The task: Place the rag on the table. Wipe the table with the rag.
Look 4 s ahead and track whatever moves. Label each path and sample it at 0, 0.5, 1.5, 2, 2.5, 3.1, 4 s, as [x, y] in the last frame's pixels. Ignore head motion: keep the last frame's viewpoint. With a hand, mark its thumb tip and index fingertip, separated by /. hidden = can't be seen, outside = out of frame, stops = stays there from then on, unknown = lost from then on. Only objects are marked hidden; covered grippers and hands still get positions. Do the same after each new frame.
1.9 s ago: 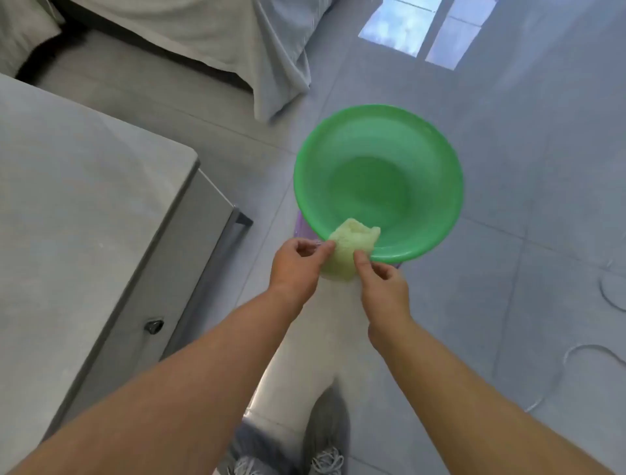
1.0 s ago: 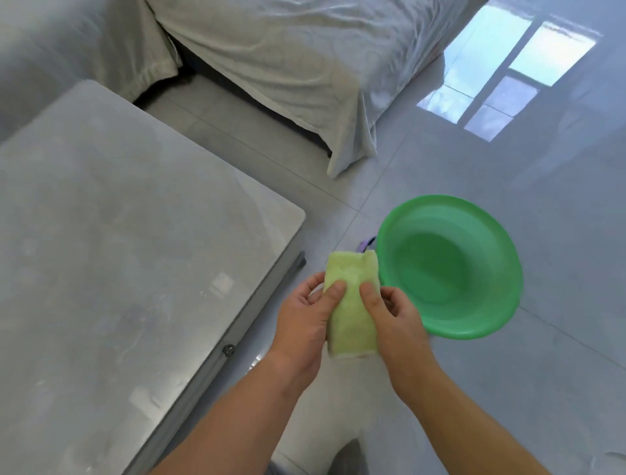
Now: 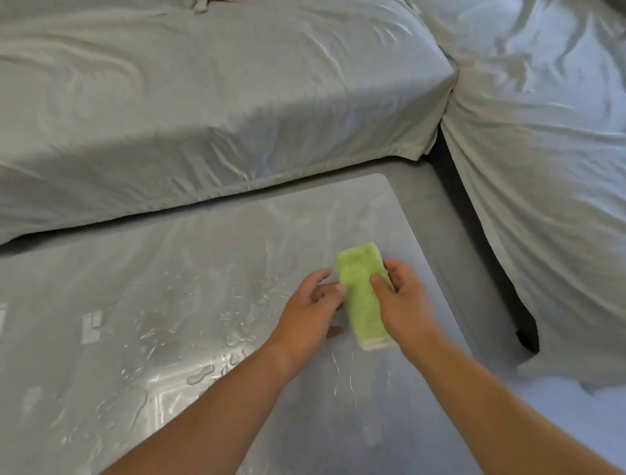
light green folded rag: [367, 296] [362, 224] [334, 208] [337, 183] [356, 198] [337, 229] [358, 214]
left hand: [342, 285]/[337, 269] [301, 272]/[266, 229] [294, 251]/[269, 224] [294, 252]/[270, 225] [293, 253]/[266, 227] [280, 260]/[263, 236] [294, 276]/[261, 244]
right hand: [375, 273]/[373, 263] [354, 238]/[359, 212] [333, 227]/[329, 202] [332, 199]/[331, 177] [344, 214]/[352, 188] [338, 247]/[334, 224] [353, 233]/[352, 208]

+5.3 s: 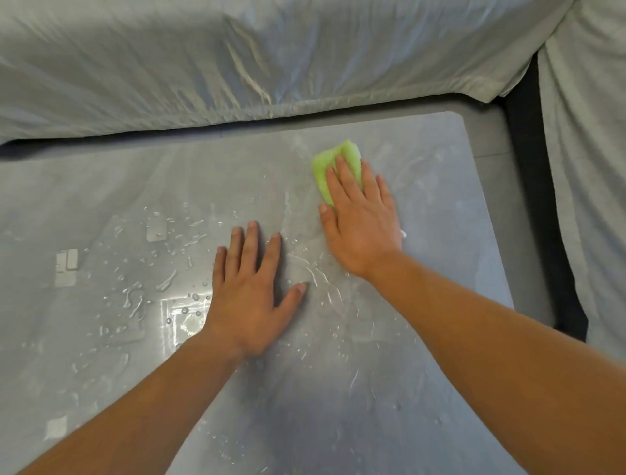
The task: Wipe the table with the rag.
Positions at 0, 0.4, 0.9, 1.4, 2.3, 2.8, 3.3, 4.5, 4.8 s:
light green folded rag: [340, 175] [346, 176] [337, 243] [346, 297] [435, 327] [483, 304] [358, 228] [497, 306] [494, 369]
left hand: [302, 278]/[275, 228] [294, 273]/[268, 227] [294, 287]/[273, 236] [298, 295]/[283, 247] [343, 332]/[317, 281] [333, 331]/[313, 279] [307, 338]/[285, 286] [351, 381]/[331, 327] [350, 384]/[331, 326]
right hand: [325, 204]/[330, 167] [330, 199]/[338, 164] [327, 279]/[330, 239] [344, 337]/[338, 293] [419, 366]/[425, 317] [458, 327]/[476, 287] [347, 258]/[352, 219] [472, 333]/[484, 291] [473, 400]/[484, 352]

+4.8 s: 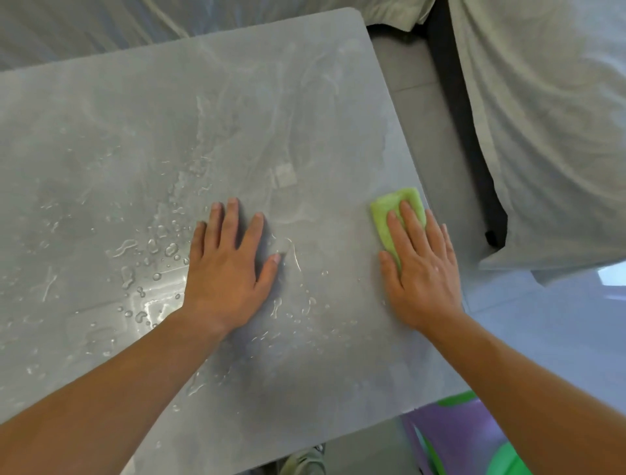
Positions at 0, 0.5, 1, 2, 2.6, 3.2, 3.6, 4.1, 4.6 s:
light green folded rag: [401, 223] [299, 171] [256, 219] [367, 218] [412, 196] [339, 277] [277, 277] [296, 288] [370, 255]
left hand: [273, 251]/[255, 213] [241, 269]/[220, 225] [225, 269]/[208, 225] [277, 296]/[263, 249] [290, 292]/[266, 253] [263, 301]/[242, 259] [242, 323]/[223, 278] [236, 345]/[227, 292] [266, 355]/[260, 305]
right hand: [385, 251]/[394, 213] [283, 202]/[291, 165] [256, 259]/[251, 220] [360, 248]/[360, 209] [389, 220]/[405, 185] [329, 317]/[330, 274] [274, 320]/[269, 278] [301, 327]/[289, 285] [357, 287]/[363, 247]

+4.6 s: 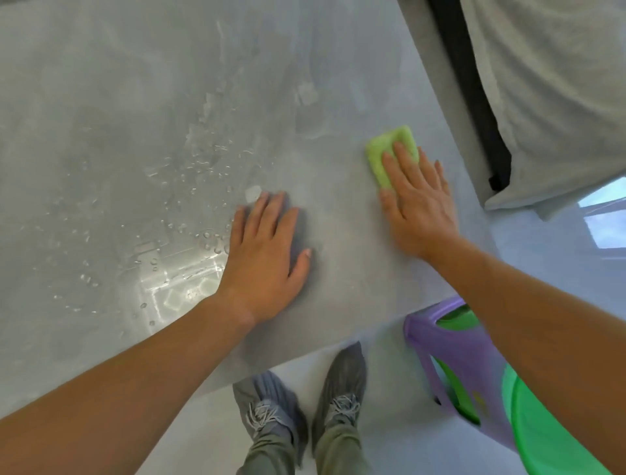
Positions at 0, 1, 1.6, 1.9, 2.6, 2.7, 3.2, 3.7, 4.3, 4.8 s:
light green folded rag: [395, 160] [407, 231] [318, 231] [296, 262] [291, 265] [264, 280] [269, 240] [269, 165] [283, 2] outside
left hand: [307, 247]/[295, 210] [313, 244]/[301, 219] [252, 247]/[248, 215] [240, 248]/[243, 217] [217, 249]/[232, 221] [207, 239]/[218, 211] [199, 230]/[193, 195] [176, 180]/[166, 145] [180, 70]/[162, 41] [179, 64]/[164, 41]
right hand: [384, 189]/[386, 156] [389, 264]/[397, 225] [317, 266]/[310, 229] [298, 301]/[291, 260] [267, 297]/[287, 254] [240, 319]/[262, 271] [257, 283]/[262, 237] [268, 198]/[266, 158] [271, 31]/[278, 4] [206, 11]/outside

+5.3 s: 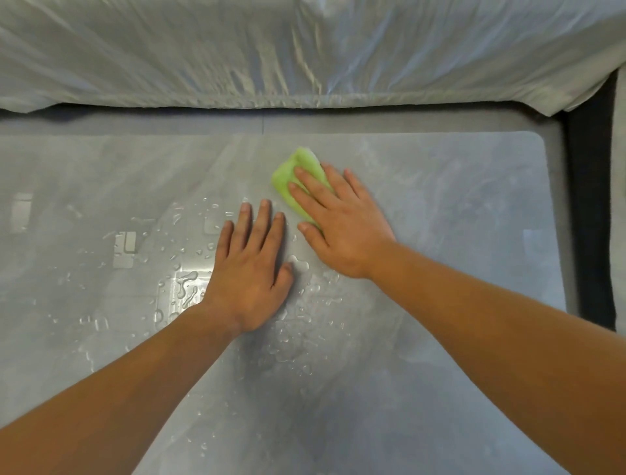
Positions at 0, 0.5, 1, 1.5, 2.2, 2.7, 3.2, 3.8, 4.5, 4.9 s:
light green folded rag: [304, 182] [397, 158] [368, 154] [361, 199] [276, 185] [270, 251] [319, 284] [345, 295] [274, 209] [313, 272]
left hand: [288, 258]/[278, 210] [295, 255]/[279, 211] [269, 254]/[262, 215] [246, 272]/[240, 227] [229, 277]/[225, 226] [224, 292]/[218, 240] [234, 323]/[236, 278] [219, 333]/[218, 287] [214, 337]/[216, 285] [210, 359]/[205, 306]
right hand: [303, 224]/[297, 186] [383, 192]/[387, 154] [350, 179]/[367, 145] [339, 229]/[353, 190] [258, 216]/[273, 181] [264, 294]/[269, 254] [314, 321]/[315, 278] [316, 322]/[339, 279] [267, 243]/[271, 204] [305, 307]/[309, 264]

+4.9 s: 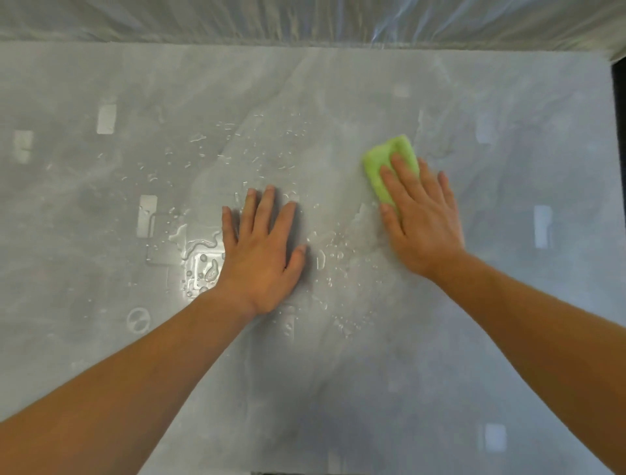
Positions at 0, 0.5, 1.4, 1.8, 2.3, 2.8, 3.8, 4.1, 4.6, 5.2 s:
light green folded rag: [393, 170] [386, 248] [330, 252] [343, 279] [311, 288] [381, 291] [286, 335] [380, 337] [315, 402] [233, 377]
left hand: [301, 242]/[290, 200] [287, 260]/[277, 219] [279, 282]/[272, 234] [277, 292]/[275, 246] [256, 321]/[254, 272] [256, 326]/[248, 276] [242, 383]/[233, 334] [233, 406]/[232, 357] [212, 412]/[223, 363] [173, 383]/[183, 337]
right hand: [385, 202]/[386, 167] [361, 273]/[379, 236] [327, 289]/[327, 249] [330, 317]/[337, 273] [306, 327]/[308, 283] [362, 328]/[374, 284] [277, 378]/[279, 328] [361, 367]/[377, 323] [284, 431]/[310, 383] [223, 420]/[230, 371]

